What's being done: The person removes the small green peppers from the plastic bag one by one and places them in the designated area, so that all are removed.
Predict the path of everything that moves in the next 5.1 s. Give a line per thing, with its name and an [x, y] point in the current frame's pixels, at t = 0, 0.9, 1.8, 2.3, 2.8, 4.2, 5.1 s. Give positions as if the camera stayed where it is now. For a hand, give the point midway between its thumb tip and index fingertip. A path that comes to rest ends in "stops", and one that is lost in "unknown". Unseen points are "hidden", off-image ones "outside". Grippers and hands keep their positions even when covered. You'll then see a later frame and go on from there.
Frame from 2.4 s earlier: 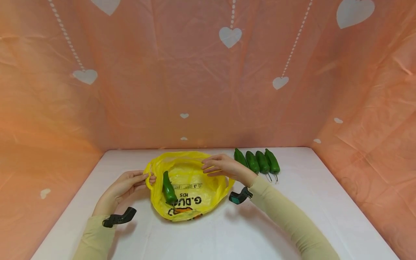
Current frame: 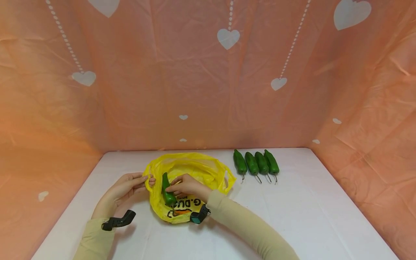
small green pepper: [168, 191] [167, 191] [172, 188] [177, 183] [183, 176] [229, 145] [258, 145]
right hand: [165, 189] [162, 190] [169, 188] [176, 183] [182, 176] [228, 146] [259, 145]

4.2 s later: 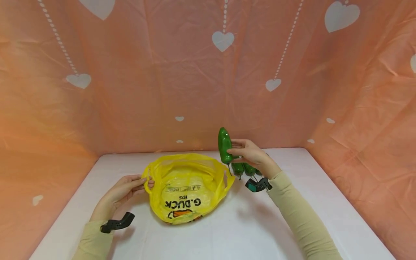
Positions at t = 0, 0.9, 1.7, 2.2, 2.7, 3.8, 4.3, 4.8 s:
small green pepper: [225, 146] [254, 145] [269, 147] [277, 149] [281, 154] [279, 162] stops
right hand: [224, 146] [255, 145] [269, 147] [277, 148] [280, 153] [278, 160] stops

